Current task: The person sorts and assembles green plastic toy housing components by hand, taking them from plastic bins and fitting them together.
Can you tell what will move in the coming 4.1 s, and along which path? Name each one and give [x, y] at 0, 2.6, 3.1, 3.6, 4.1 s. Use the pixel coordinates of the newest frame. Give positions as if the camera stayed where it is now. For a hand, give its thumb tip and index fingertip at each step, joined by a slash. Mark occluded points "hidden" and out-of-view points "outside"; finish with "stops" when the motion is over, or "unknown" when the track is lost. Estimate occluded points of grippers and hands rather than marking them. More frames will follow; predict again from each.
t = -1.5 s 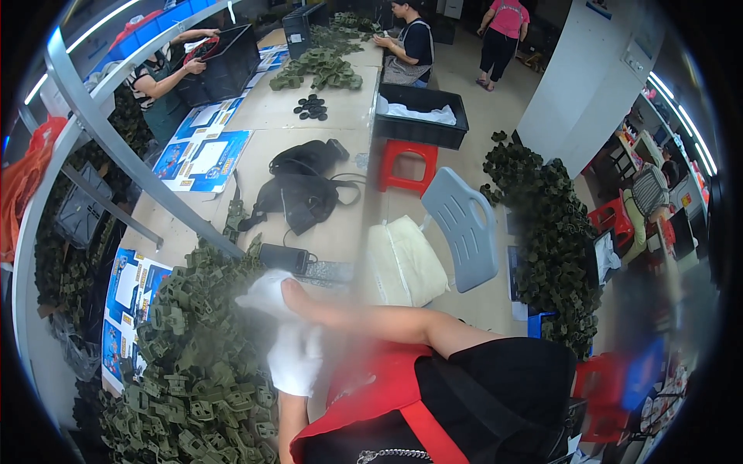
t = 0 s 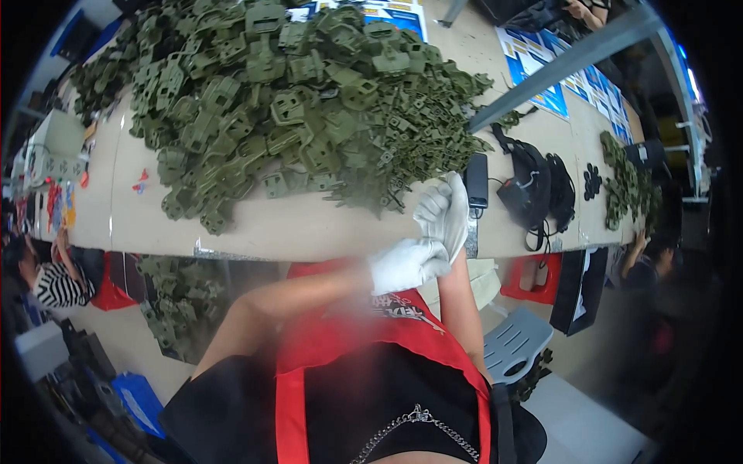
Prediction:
black fabric pouch: [524, 197] [460, 200] [444, 188] stops
pile of green plastic housings: [250, 110] [250, 110] [218, 121] [189, 127] [183, 125]
left hand: [442, 272]/[439, 268] [441, 180]/[438, 170] [264, 219]/[239, 217] [231, 194]/[208, 198] [156, 190]/[147, 177]
right hand: [463, 177]/[452, 190] [525, 134]/[515, 136] [313, 178]/[332, 143] [254, 160]/[288, 138] [288, 173]/[299, 148]

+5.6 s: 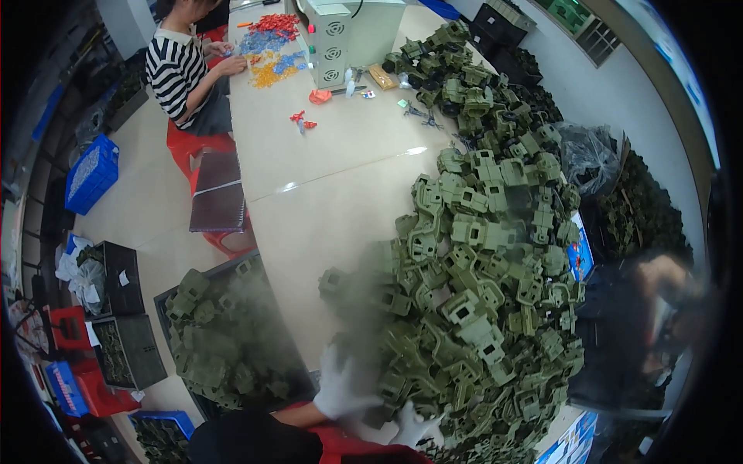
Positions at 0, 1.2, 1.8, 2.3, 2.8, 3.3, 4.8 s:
pile of green plastic housings: [470, 296] [471, 253] [464, 241] stops
green toy truck body shell: hidden hidden outside [424, 440] outside outside outside
green toy truck body shell: hidden hidden [448, 403] [447, 420] stops
left hand: [375, 392]/[349, 345] [427, 356]/[420, 321] outside/[455, 443] outside/[417, 443] outside outside/[424, 451] outside/[448, 458]
right hand: [407, 410]/[438, 409] [454, 404]/[475, 405] outside/[450, 453] [401, 459]/[418, 433] outside/[429, 462] outside/[437, 463] outside

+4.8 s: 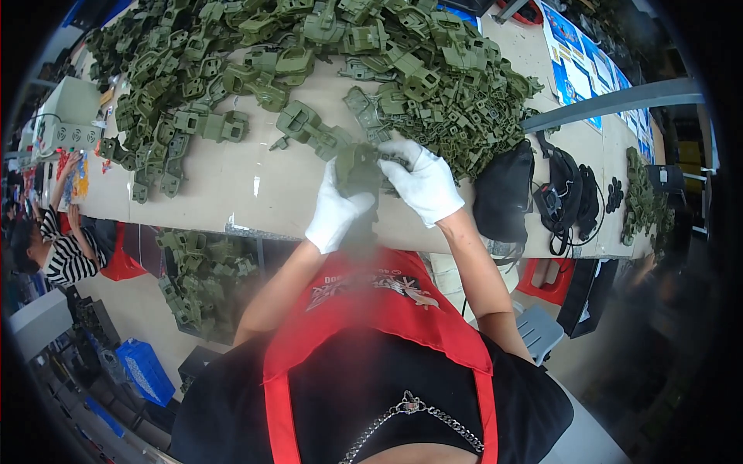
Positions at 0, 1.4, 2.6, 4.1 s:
green toy truck body shell: [358, 186] [339, 198] [307, 199] [297, 206]
left hand: [369, 185]/[354, 151] [344, 194]/[342, 171] [310, 197]/[307, 184] [310, 219]/[301, 201]
right hand: [384, 166]/[384, 157] [382, 157]/[387, 157] [344, 225]/[347, 215] [317, 231]/[327, 231]

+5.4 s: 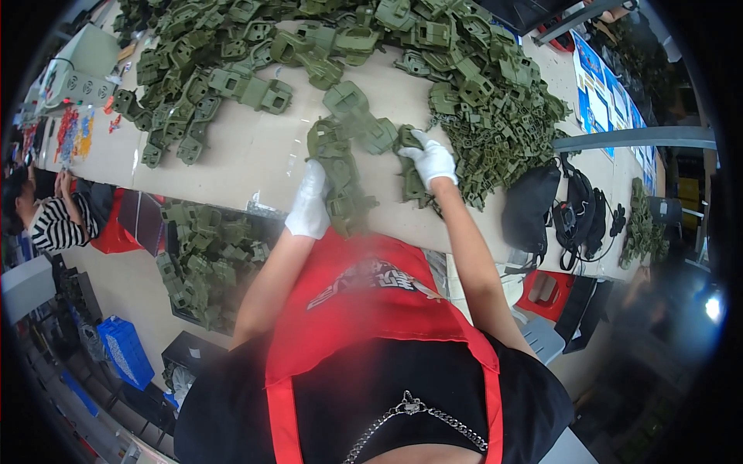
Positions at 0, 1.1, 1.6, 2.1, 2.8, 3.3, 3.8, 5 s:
green toy truck body shell: [339, 176] [346, 171] [328, 166] [353, 155] [377, 229] [375, 229] [357, 228] [415, 231]
flat green toy chassis plate: [412, 165] [338, 124] [315, 134] hidden hidden hidden hidden hidden
left hand: [305, 162]/[341, 153] [334, 156]/[343, 120] [300, 151]/[322, 121] [356, 206]/[355, 180] [383, 258]/[370, 218] [358, 249]/[342, 204] [366, 245]/[357, 213] [412, 245]/[414, 218]
right hand: [407, 153]/[418, 136] [350, 137]/[344, 110] [332, 146]/[327, 125] [391, 162]/[392, 133] [376, 247]/[373, 204] [423, 220]/[420, 204] [351, 233]/[343, 210] [407, 255]/[410, 212]

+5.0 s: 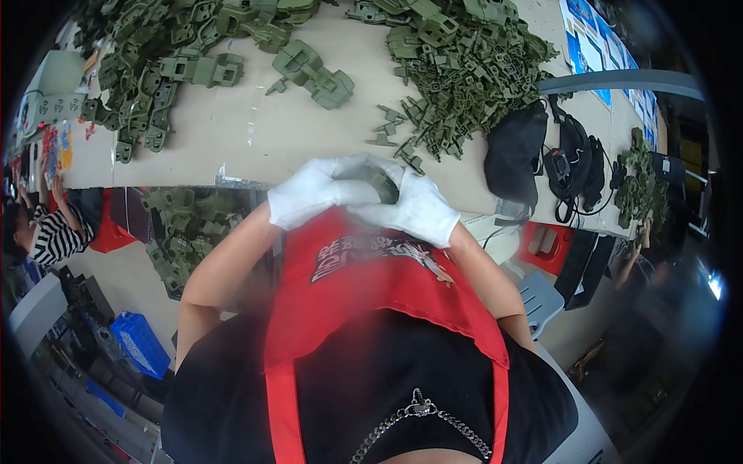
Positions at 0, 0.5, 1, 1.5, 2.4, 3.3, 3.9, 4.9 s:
green toy truck body shell: [374, 186] [383, 188] [391, 198] [394, 199] [392, 201] [403, 200] [396, 198] [402, 201]
left hand: [368, 201]/[375, 171] [371, 208]/[374, 162] [384, 200]/[380, 164] [381, 176]/[385, 163] [386, 173]/[385, 162] [396, 203]/[389, 170] [393, 208]/[386, 181] [400, 200]/[399, 175]
right hand: [363, 213]/[369, 166] [385, 197]/[389, 162] [393, 193]/[381, 168] [387, 180]/[381, 164] [391, 184]/[382, 173] [396, 188]/[384, 164] [381, 184]/[382, 169] [374, 227]/[391, 169]

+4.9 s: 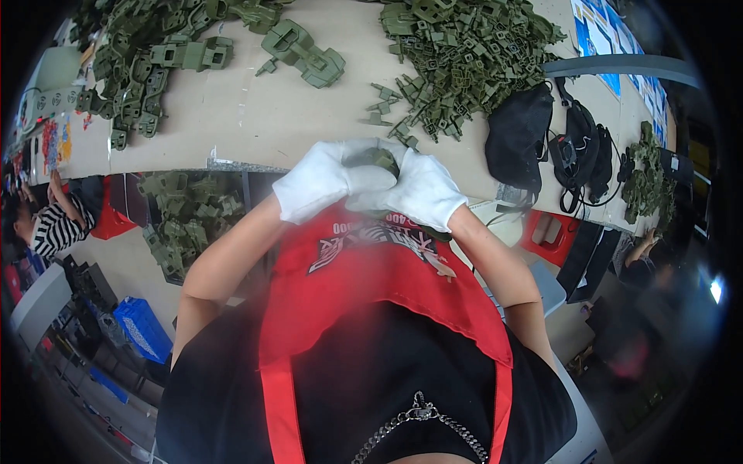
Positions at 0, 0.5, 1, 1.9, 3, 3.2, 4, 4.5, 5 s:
green toy truck body shell: [385, 180] [382, 159] [377, 135] [368, 92] stops
left hand: [384, 179]/[386, 153] [368, 138]/[372, 127] [440, 132]/[424, 108] [427, 73]/[428, 66] [347, 46]/[346, 40] [403, 96]/[386, 79] [469, 134]/[441, 101] [314, 78]/[312, 69] [328, 127]/[299, 97]
right hand: [355, 207]/[377, 147] [357, 155]/[370, 122] [411, 73]/[404, 49] [400, 55]/[422, 17] [389, 74]/[389, 65] [397, 65]/[413, 65] [433, 62]/[432, 52] [299, 163]/[300, 151] [367, 115]/[345, 73]

